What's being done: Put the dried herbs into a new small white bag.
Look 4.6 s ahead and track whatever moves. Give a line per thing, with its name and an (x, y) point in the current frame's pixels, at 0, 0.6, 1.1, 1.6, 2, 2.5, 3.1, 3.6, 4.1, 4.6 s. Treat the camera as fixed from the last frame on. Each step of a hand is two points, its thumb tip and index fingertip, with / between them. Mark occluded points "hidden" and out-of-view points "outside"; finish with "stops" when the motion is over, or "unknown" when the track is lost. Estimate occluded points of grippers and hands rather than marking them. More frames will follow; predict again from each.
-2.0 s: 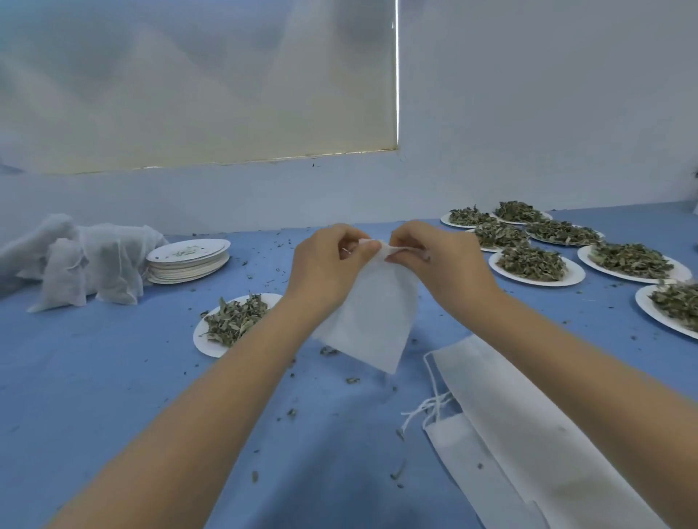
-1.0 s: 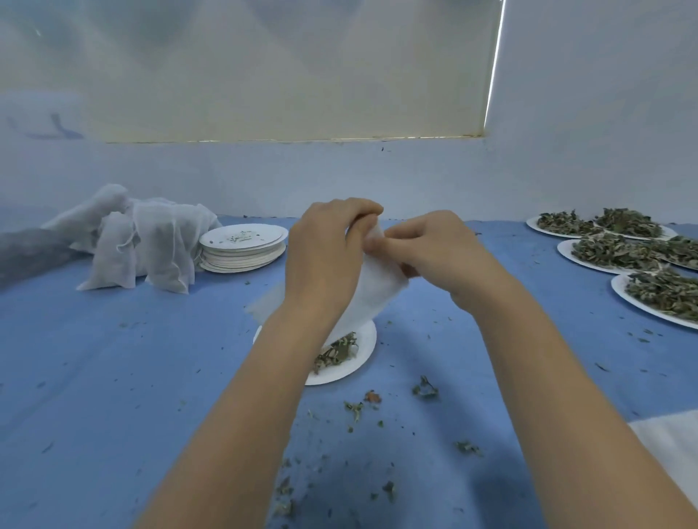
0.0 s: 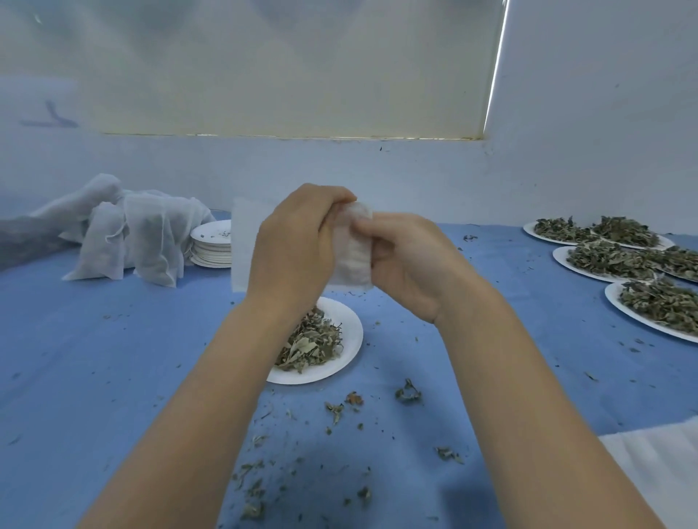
small white drawstring bag: (344, 253) (205, 271) (225, 322) (225, 314) (239, 320) (244, 318) (235, 309) (244, 315) stops
pile of dried herbs: (310, 340) (310, 340) (310, 340) (296, 343) (295, 335) (286, 342) (285, 338) (293, 349) (289, 346) (287, 344)
left hand: (334, 206)/(348, 194) (301, 278)/(297, 247) (232, 328)/(218, 305) (243, 324)/(228, 286) (253, 329)/(245, 295) (262, 327)/(252, 297) (258, 317)/(242, 285) (259, 333)/(247, 296) (255, 316)/(247, 290) (259, 318)/(247, 287)
right hand: (348, 227)/(323, 232) (334, 228)/(289, 237) (277, 304)/(272, 301) (266, 325)/(268, 312) (264, 289)/(258, 283) (247, 315)/(247, 296) (245, 300)/(239, 294) (239, 323)/(225, 307) (233, 302)/(243, 288) (240, 309)/(232, 301)

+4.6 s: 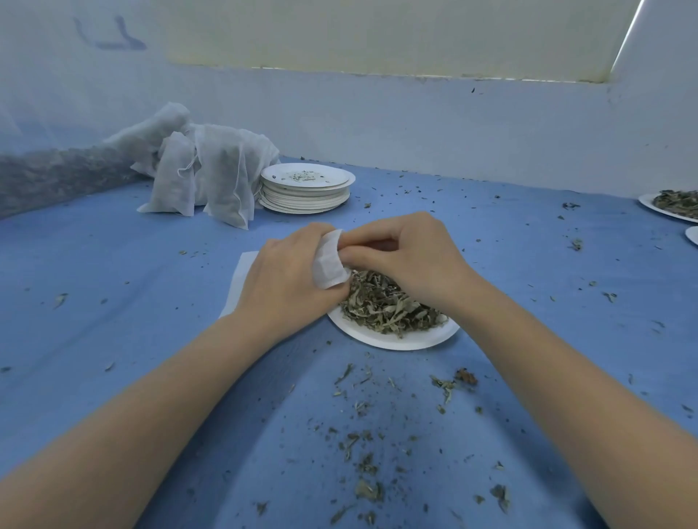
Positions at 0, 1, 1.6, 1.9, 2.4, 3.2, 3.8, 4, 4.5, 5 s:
small white drawstring bag: (328, 262) (317, 247) (302, 254) (318, 260) (333, 262) (342, 265) (326, 256) (325, 257) (335, 262) (340, 259)
pile of dried herbs: (387, 303) (389, 296) (386, 304) (389, 296) (390, 305) (394, 311) (383, 301) (390, 303) (396, 288) (398, 301)
left hand: (350, 270)/(338, 234) (310, 268)/(312, 218) (294, 277)/(292, 230) (313, 283)/(312, 235) (331, 289)/(325, 239) (350, 284)/(352, 237) (328, 279)/(323, 235) (325, 280)/(320, 236) (342, 286)/(333, 237) (349, 282)/(340, 234)
right hand: (338, 257)/(329, 247) (355, 235)/(345, 222) (346, 305)/(337, 279) (353, 252)/(350, 235) (354, 276)/(335, 256) (349, 269)/(330, 274) (377, 338)/(367, 297) (372, 306)/(364, 286) (363, 244)/(362, 223) (355, 248)/(342, 248)

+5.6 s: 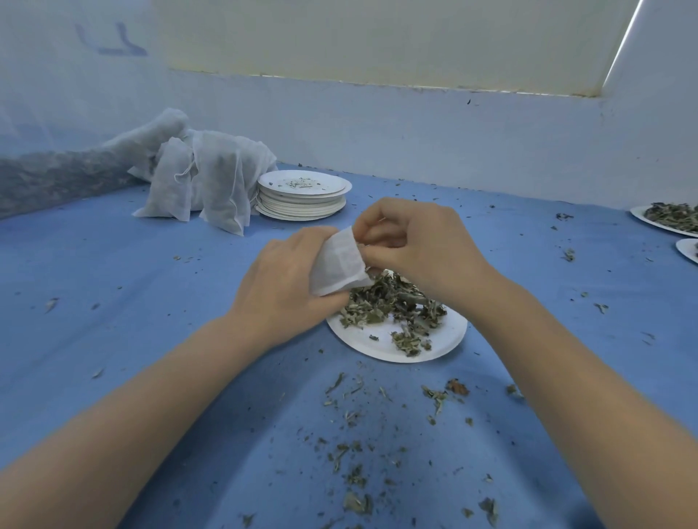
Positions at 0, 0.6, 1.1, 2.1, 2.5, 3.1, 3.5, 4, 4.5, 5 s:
small white drawstring bag: (337, 265) (334, 259) (333, 264) (344, 290) (355, 288) (345, 283) (344, 283) (322, 256) (320, 259) (325, 265)
pile of dried herbs: (394, 307) (393, 305) (384, 302) (390, 291) (381, 309) (373, 320) (373, 322) (377, 298) (373, 299) (373, 302)
left hand: (349, 289)/(338, 235) (346, 279)/(335, 229) (343, 283)/(332, 236) (347, 308)/(347, 263) (365, 310)/(350, 268) (362, 304)/(342, 254) (365, 305)/(343, 246) (305, 284)/(300, 238) (306, 279)/(299, 236) (314, 287)/(305, 242)
right hand: (353, 255)/(350, 238) (364, 249)/(365, 243) (397, 334)/(393, 302) (408, 278)/(396, 270) (373, 288)/(354, 267) (357, 284)/(334, 275) (348, 295)/(327, 274) (422, 254)/(385, 252) (401, 277)/(390, 254) (379, 297)/(368, 259)

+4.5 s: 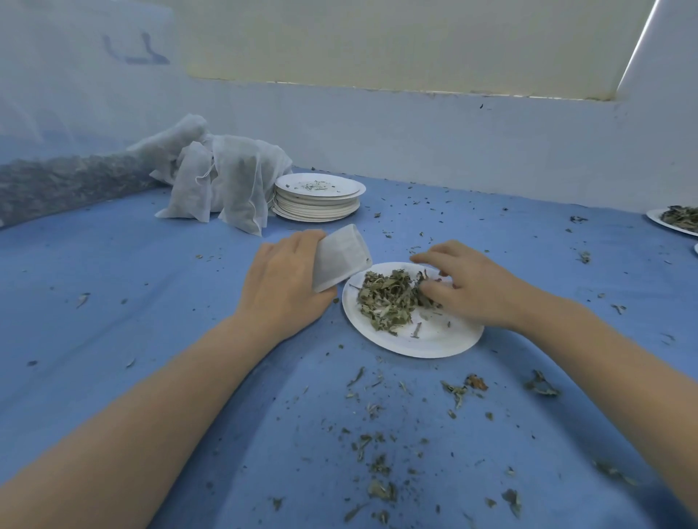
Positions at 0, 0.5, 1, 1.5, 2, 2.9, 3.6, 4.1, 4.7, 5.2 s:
small white drawstring bag: (339, 259) (343, 264) (345, 267) (361, 271) (359, 264) (356, 256) (342, 264) (351, 267) (356, 265) (369, 268)
pile of dried herbs: (390, 298) (391, 301) (394, 297) (385, 308) (388, 303) (387, 306) (393, 312) (393, 256) (409, 314) (409, 314)
left hand: (325, 278)/(319, 235) (332, 285)/(325, 242) (334, 291)/(327, 251) (348, 292)/(346, 250) (358, 284)/(349, 237) (362, 274)/(351, 228) (342, 279)/(331, 241) (351, 283)/(346, 237) (363, 282)/(356, 235) (376, 287)/(374, 237)
right hand: (418, 277)/(406, 255) (396, 296)/(385, 259) (420, 277)/(415, 268) (406, 266)/(382, 256) (400, 262)/(357, 256) (381, 246)/(363, 234) (365, 294)/(364, 283) (390, 254)/(370, 242) (377, 264)/(348, 263) (370, 269)/(357, 281)

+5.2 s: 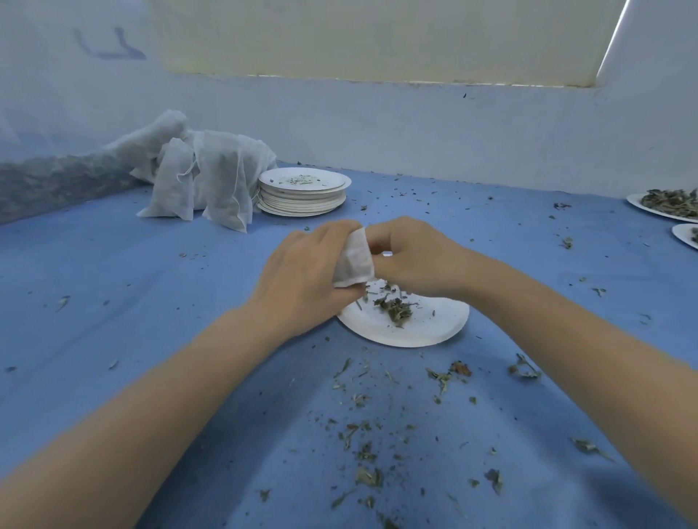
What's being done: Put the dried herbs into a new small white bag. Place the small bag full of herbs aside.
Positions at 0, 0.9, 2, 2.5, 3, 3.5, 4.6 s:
small white drawstring bag: (353, 260) (329, 251) (329, 258) (332, 265) (331, 258) (319, 248) (229, 159)
white paper plate: (402, 308) (402, 308) (402, 308) (402, 308) (402, 308) (402, 308) (314, 176)
left hand: (361, 278)/(358, 229) (336, 269)/(324, 226) (331, 274)/(320, 230) (335, 281)/(325, 238) (346, 275)/(335, 233) (354, 261)/(331, 230) (260, 163)/(209, 154)
right hand: (354, 260)/(341, 273) (378, 246)/(360, 250) (382, 313)/(381, 287) (380, 310)/(370, 311) (334, 237)/(319, 238) (335, 236)/(317, 226) (291, 193)/(362, 139)

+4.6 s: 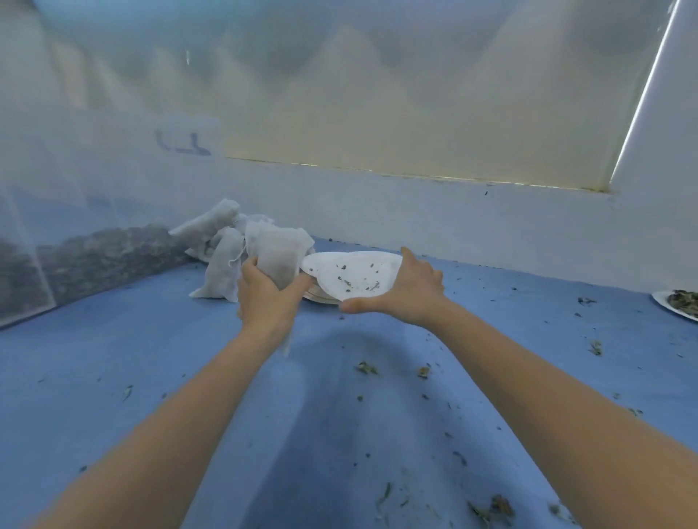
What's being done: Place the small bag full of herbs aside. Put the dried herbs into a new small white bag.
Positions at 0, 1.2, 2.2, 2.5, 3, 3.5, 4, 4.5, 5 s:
small white drawstring bag: (280, 260) (286, 271) hidden hidden hidden (292, 286) stops
white paper plate: (352, 274) (342, 266) (336, 260) stops
paper plate of dried herbs: hidden hidden outside outside outside (634, 376) (435, 396) (427, 409) (427, 409)
left hand: (311, 275)/(266, 259) (348, 320)/(311, 300) outside outside outside (647, 431)/(539, 344) (447, 455)/(359, 354) (614, 493)/(506, 365) outside
right hand: (338, 303)/(399, 247) (331, 300)/(375, 264) outside outside outside (605, 397)/(677, 371) (400, 430)/(473, 372) (548, 442)/(598, 394) outside

